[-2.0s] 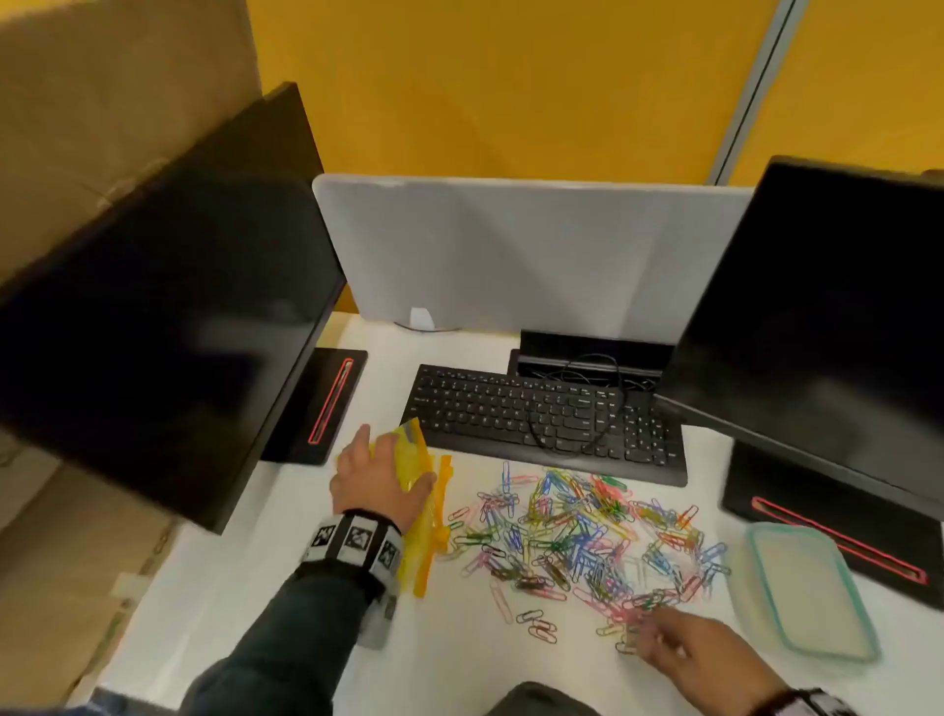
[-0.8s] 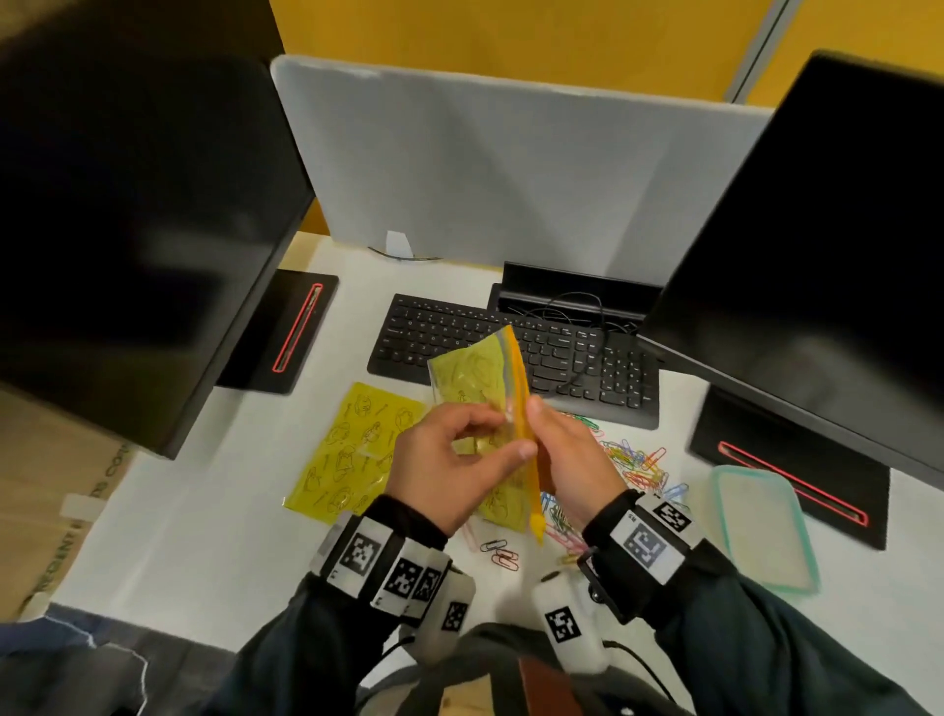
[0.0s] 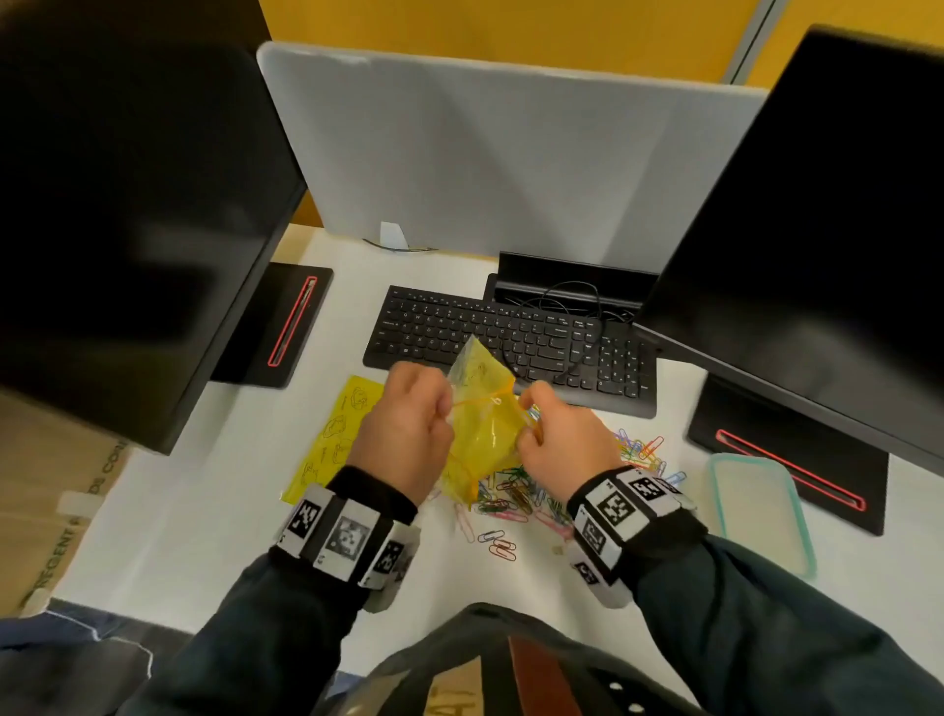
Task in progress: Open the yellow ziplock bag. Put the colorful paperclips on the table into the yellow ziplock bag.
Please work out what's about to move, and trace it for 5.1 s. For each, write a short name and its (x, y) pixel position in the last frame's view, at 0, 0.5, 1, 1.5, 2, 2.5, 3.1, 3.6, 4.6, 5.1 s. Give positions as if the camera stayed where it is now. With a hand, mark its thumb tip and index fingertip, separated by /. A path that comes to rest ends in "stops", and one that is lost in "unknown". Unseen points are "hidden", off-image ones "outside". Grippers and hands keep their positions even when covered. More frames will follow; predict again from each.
yellow ziplock bag: (481, 421) (489, 442) (480, 434) (492, 462) (530, 466) (543, 478) (538, 474) (539, 476) (533, 474) (537, 483)
bunch of colorful paperclips: (531, 495) (531, 495) (531, 495) (531, 495) (531, 495) (531, 495) (585, 482) (598, 479) (579, 474) (590, 475)
left hand: (438, 426)/(448, 413) (480, 441)/(474, 412) (480, 463)/(449, 459) (469, 474)/(470, 475) (505, 487)/(489, 485) (522, 483)/(506, 483) (513, 482)/(496, 485) (517, 481)/(499, 483) (520, 483)/(490, 480) (515, 485)/(497, 485)
right hand: (527, 425)/(522, 402) (535, 468)/(496, 450) (563, 433)/(555, 413) (658, 479)/(639, 441) (643, 479)/(638, 472) (549, 447)/(534, 422) (611, 518)/(607, 452) (629, 479)/(627, 476) (589, 515)/(608, 465) (639, 475)/(632, 474)

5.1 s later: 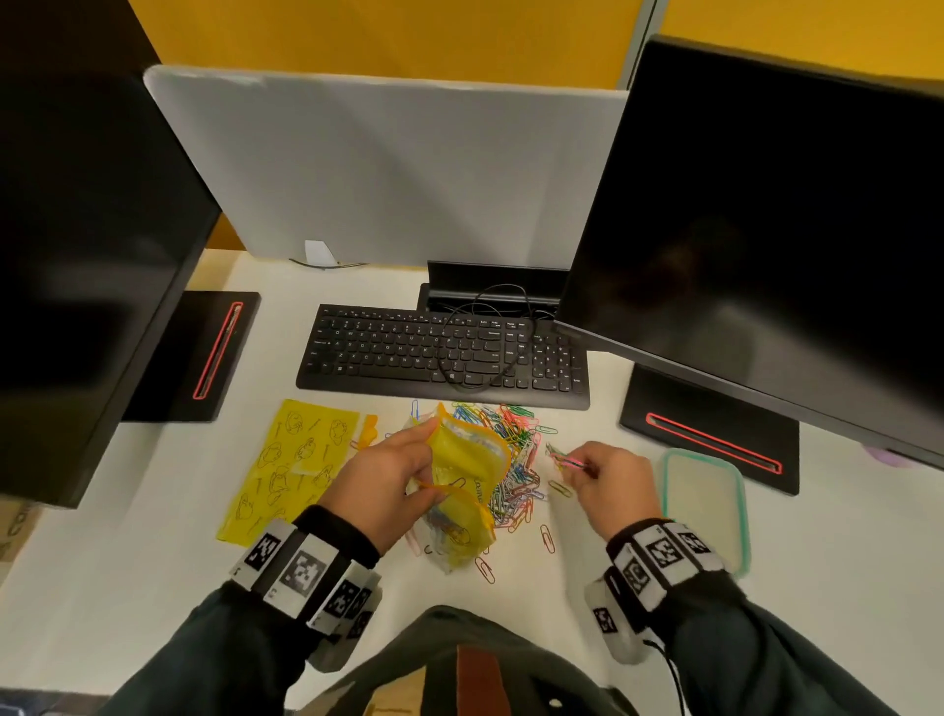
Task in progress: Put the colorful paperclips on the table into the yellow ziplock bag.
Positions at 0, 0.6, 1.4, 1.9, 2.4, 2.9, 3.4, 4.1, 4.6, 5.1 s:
yellow ziplock bag: (463, 487) (451, 478) (444, 486) (451, 494) (482, 493) (469, 479) (452, 479) (463, 490) (455, 488) (441, 483)
bunch of colorful paperclips: (519, 472) (519, 472) (519, 472) (521, 475) (499, 449) (527, 490) (511, 483) (526, 469) (513, 481) (494, 479)
left hand: (444, 492)/(421, 495) (428, 487)/(405, 491) (422, 499)/(397, 501) (432, 503)/(407, 504) (464, 497)/(446, 495) (447, 488)/(427, 489) (433, 489)/(412, 488) (441, 493)/(423, 493) (434, 492)/(412, 493) (423, 491)/(396, 489)
right hand: (569, 466)/(563, 466) (519, 398)/(498, 389) (573, 516)/(574, 438) (572, 473)/(563, 472) (503, 459)/(488, 440) (605, 517)/(601, 487) (531, 533)/(527, 455) (549, 448)/(543, 441) (605, 479)/(617, 450) (505, 543)/(519, 468)

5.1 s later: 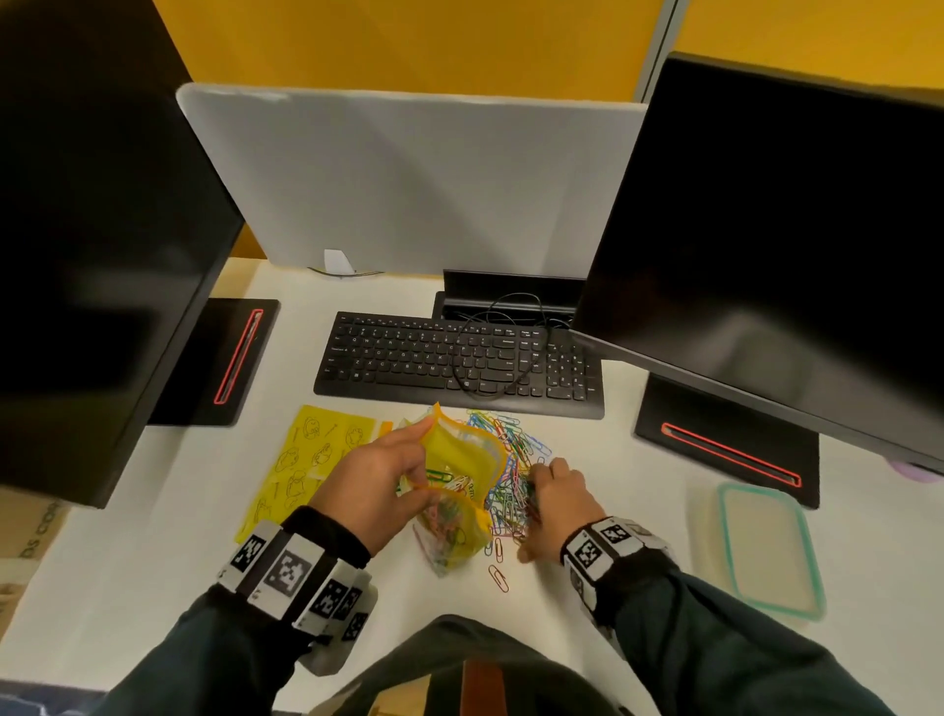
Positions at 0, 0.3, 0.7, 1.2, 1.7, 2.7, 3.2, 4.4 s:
yellow ziplock bag: (457, 490) (468, 495) (476, 501) (459, 498) (466, 497) (463, 502) (474, 503) (447, 484)
bunch of colorful paperclips: (510, 487) (520, 495) (519, 455) (512, 475) (516, 490) (516, 495) (500, 432) (504, 489)
left hand: (440, 497)/(414, 496) (449, 500)/(424, 498) (457, 506)/(439, 506) (440, 506)/(420, 507) (449, 505)/(426, 503) (445, 507)/(423, 508) (456, 507)/(437, 506) (428, 494)/(404, 491)
right hand: (519, 552)/(534, 477) (557, 498)/(548, 493) (519, 448)/(510, 442) (513, 497)/(509, 424) (545, 486)/(537, 482) (542, 478)/(530, 469) (507, 436)/(512, 437) (541, 550)/(533, 475)

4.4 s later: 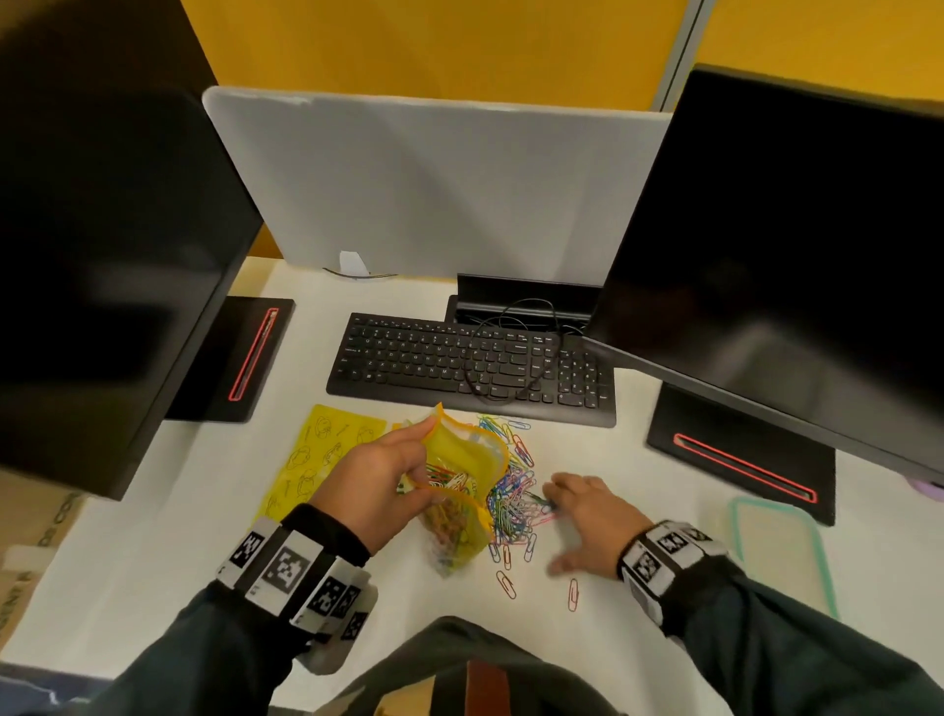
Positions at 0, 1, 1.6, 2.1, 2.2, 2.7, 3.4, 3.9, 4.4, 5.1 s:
yellow ziplock bag: (459, 489) (470, 500) (441, 530) (449, 498) (447, 499) (436, 500) (458, 497) (448, 496) (447, 507) (448, 521)
bunch of colorful paperclips: (513, 495) (537, 461) (496, 477) (499, 494) (500, 488) (491, 483) (518, 458) (512, 487) stops
left hand: (439, 498)/(416, 494) (449, 505)/(429, 503) (437, 515)/(424, 518) (431, 502)/(411, 501) (427, 503)/(408, 502) (414, 504)/(395, 504) (436, 498)/(418, 498) (423, 501)/(402, 505) (428, 514)/(402, 516) (431, 526)/(409, 527)
right hand: (550, 557)/(543, 482) (532, 455)/(527, 458) (474, 531)/(521, 461) (492, 560)/(516, 472) (509, 529)/(518, 474) (518, 488)/(502, 463) (523, 442)/(515, 440) (565, 441)/(531, 403) (560, 541)/(571, 459) (545, 490)/(545, 485)

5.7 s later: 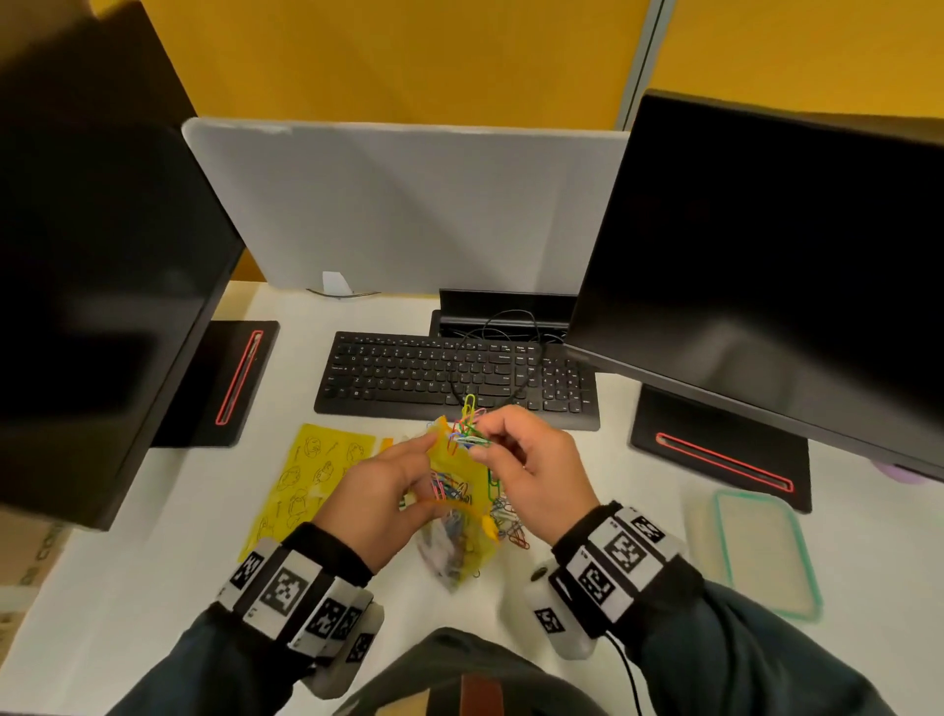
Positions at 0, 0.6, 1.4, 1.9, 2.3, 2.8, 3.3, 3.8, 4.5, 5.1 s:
yellow ziplock bag: (457, 505) (441, 499) (423, 502) (422, 503) (438, 504) (441, 507) (455, 518) (437, 514) (420, 516) (416, 536)
bunch of colorful paperclips: (470, 431) (497, 506) (477, 514) (479, 513) (495, 517) (493, 515) (474, 451) (489, 515) (481, 517) (472, 509)
left hand: (443, 512)/(422, 512) (416, 504)/(403, 506) (402, 513)/(385, 506) (407, 513)/(382, 513) (419, 513)/(399, 510) (425, 516)/(410, 514) (439, 524)/(417, 524) (417, 517)/(394, 520) (398, 517)/(375, 523) (396, 541)/(374, 546)
right hand: (475, 446)/(472, 441) (558, 461)/(529, 433) (477, 477)/(447, 439) (498, 490)/(458, 453) (522, 517)/(498, 484) (513, 491)/(505, 485) (473, 463)/(468, 447) (540, 485)/(514, 437) (505, 496)/(503, 488) (499, 501)/(494, 493)

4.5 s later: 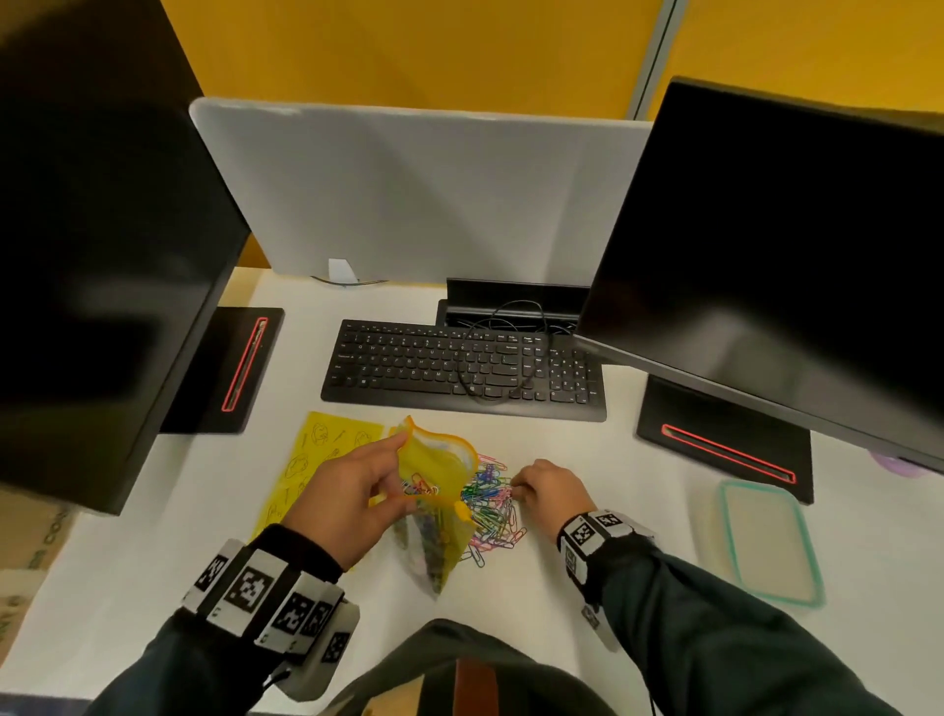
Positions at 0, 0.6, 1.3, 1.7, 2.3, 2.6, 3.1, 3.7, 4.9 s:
yellow ziplock bag: (435, 503) (431, 523) (459, 512) (440, 503) (438, 501) (446, 499) (463, 490) (392, 489) (342, 539)
bunch of colorful paperclips: (494, 505) (483, 497) (471, 456) (482, 495) (493, 487) (513, 428) (469, 437) (473, 498) (442, 492)
left hand: (413, 504)/(391, 509) (411, 527)/(390, 532) (447, 511)/(426, 514) (422, 502)/(401, 506) (419, 498)/(399, 503) (426, 497)/(408, 499) (445, 482)/(426, 483) (377, 489)/(353, 494) (327, 554)/(315, 550)
right hand: (514, 485)/(511, 478) (508, 490)/(502, 483) (459, 467)/(447, 437) (479, 544)/(474, 447) (500, 477)/(492, 466) (513, 442)/(506, 428) (473, 445)/(459, 417) (537, 545)/(543, 484) (485, 485)/(478, 478)

